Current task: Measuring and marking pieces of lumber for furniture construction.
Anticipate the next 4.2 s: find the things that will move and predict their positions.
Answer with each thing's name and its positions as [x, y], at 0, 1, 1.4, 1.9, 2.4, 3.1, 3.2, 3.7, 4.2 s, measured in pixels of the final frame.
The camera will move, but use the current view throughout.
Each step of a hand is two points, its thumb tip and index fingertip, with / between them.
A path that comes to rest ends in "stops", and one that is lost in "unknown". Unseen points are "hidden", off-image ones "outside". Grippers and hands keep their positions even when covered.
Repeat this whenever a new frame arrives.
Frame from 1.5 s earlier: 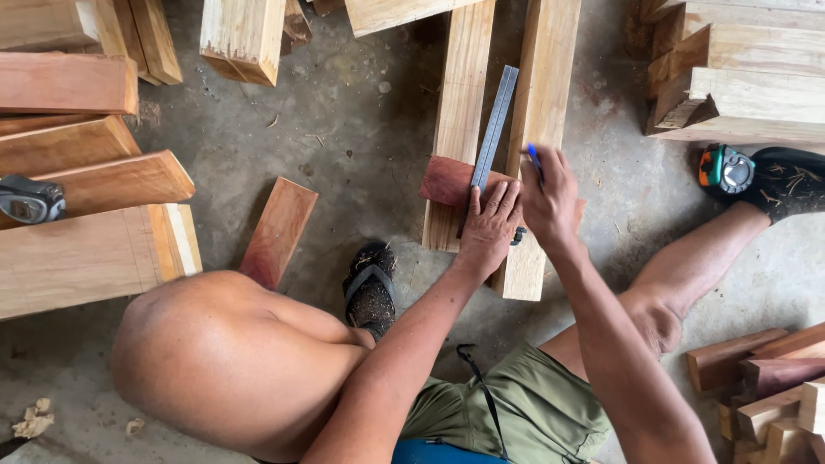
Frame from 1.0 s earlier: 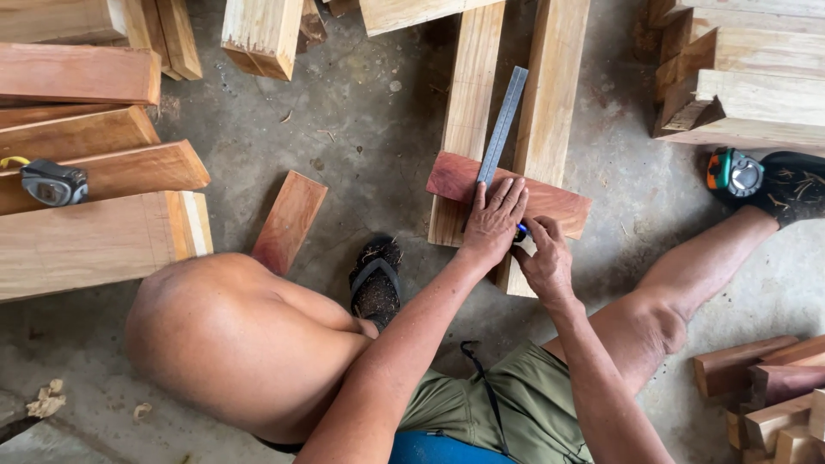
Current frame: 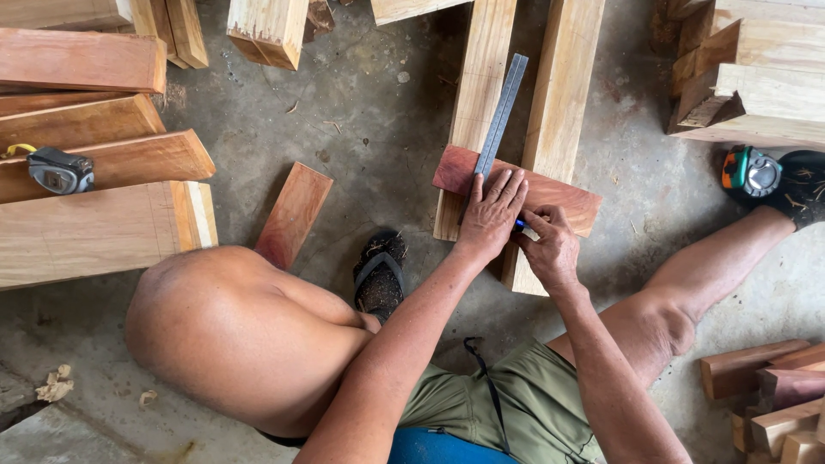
short dark reddish wooden board: [517, 191] [517, 191] [517, 191] [517, 191] [517, 191] [508, 210] [512, 208] [503, 192] [504, 207]
metal combination square: [492, 139] [496, 137] [490, 143] [494, 141] [535, 161] [628, 238] [627, 241] [639, 241] [526, 196]
blue ballpoint pen: [526, 229] [472, 168] [486, 124] [447, 210] [568, 295] [594, 349] [590, 347] [577, 342] [529, 300]
left hand: [509, 210]/[524, 179] [511, 210]/[519, 182] [507, 212]/[527, 184] [514, 202]/[507, 184] [576, 240]/[561, 208] [524, 251]/[563, 190] [519, 248]/[561, 191] [474, 196]/[475, 187] [497, 218]/[486, 199]
right hand: [517, 235]/[521, 208] [467, 168]/[471, 164] [475, 122]/[478, 124] [459, 202]/[448, 195] [578, 265]/[561, 260] [596, 327]/[593, 306] [591, 327]/[588, 306] [589, 321]/[587, 299] [526, 278]/[523, 264]

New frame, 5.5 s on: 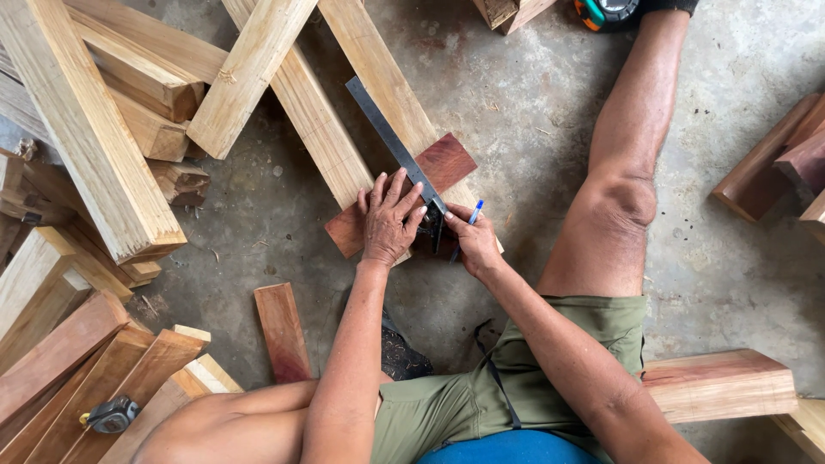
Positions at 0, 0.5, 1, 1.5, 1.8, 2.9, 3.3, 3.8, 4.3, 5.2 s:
metal combination square: [400, 152] [400, 152] [399, 152] [398, 148] [397, 148] [400, 147] [401, 148] [395, 150] [331, 194] [331, 195]
blue ballpoint pen: [469, 224] [471, 222] [466, 207] [464, 207] [460, 204] [446, 183] [446, 163] [454, 207] [402, 243] [409, 224]
left hand: [424, 210]/[422, 186] [425, 210]/[424, 186] [425, 210]/[422, 188] [426, 208]/[422, 186] [425, 208]/[422, 185] [425, 208]/[424, 184] [426, 207]/[423, 183] [412, 207]/[403, 186] [356, 238]/[363, 227] [400, 216]/[384, 189]
right hand: [448, 215]/[443, 205] [452, 213]/[444, 208] [452, 203]/[454, 197] [451, 206]/[448, 196] [449, 201]/[448, 194] [433, 180]/[431, 170] [428, 162]/[431, 159] [434, 212]/[432, 206] [397, 266]/[393, 227] [407, 231]/[390, 213]

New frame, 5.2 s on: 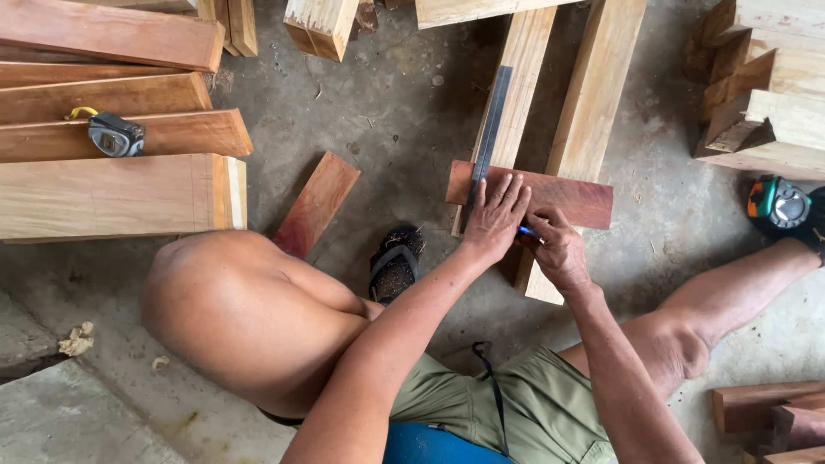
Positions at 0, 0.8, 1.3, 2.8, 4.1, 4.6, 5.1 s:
metal combination square: [485, 150] [482, 146] [483, 144] [484, 143] [486, 134] stops
blue ballpoint pen: [531, 233] [532, 227] [534, 226] [563, 198] [466, 169] [471, 155] [473, 151]
left hand: [511, 216]/[524, 185] [517, 223]/[530, 184] [518, 223]/[532, 183] [512, 215]/[534, 183] [535, 196]/[523, 168] [538, 193]/[518, 169] [537, 192]/[514, 166]
right hand: [521, 236]/[525, 211] [520, 235]/[528, 209] [522, 234]/[529, 207] [542, 202]/[544, 195] [464, 177]/[467, 163] [464, 165]/[471, 151] [465, 163]/[468, 150]

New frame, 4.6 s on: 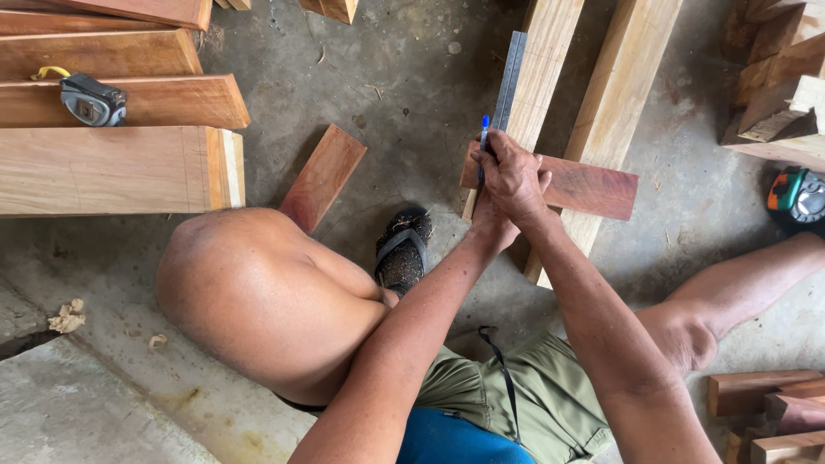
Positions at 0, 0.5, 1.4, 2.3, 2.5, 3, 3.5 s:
metal combination square: [501, 117] [502, 116] [499, 125] [499, 128] [500, 124] [508, 128] [507, 87]
blue ballpoint pen: [483, 142] [486, 137] [565, 177] [488, 121] [490, 122] [534, 123] [556, 184]
left hand: [549, 185]/[529, 158] [548, 184]/[525, 155] [524, 202]/[544, 176] [526, 208]/[541, 189] [528, 208]/[534, 197] [532, 209]/[549, 187] [558, 135]/[541, 123]
right hand: [475, 152]/[482, 137] [476, 149]/[480, 136] [552, 180]/[551, 177] [479, 126]/[487, 119] [483, 132]/[492, 124] [525, 127]/[522, 121] [552, 226]/[568, 164]

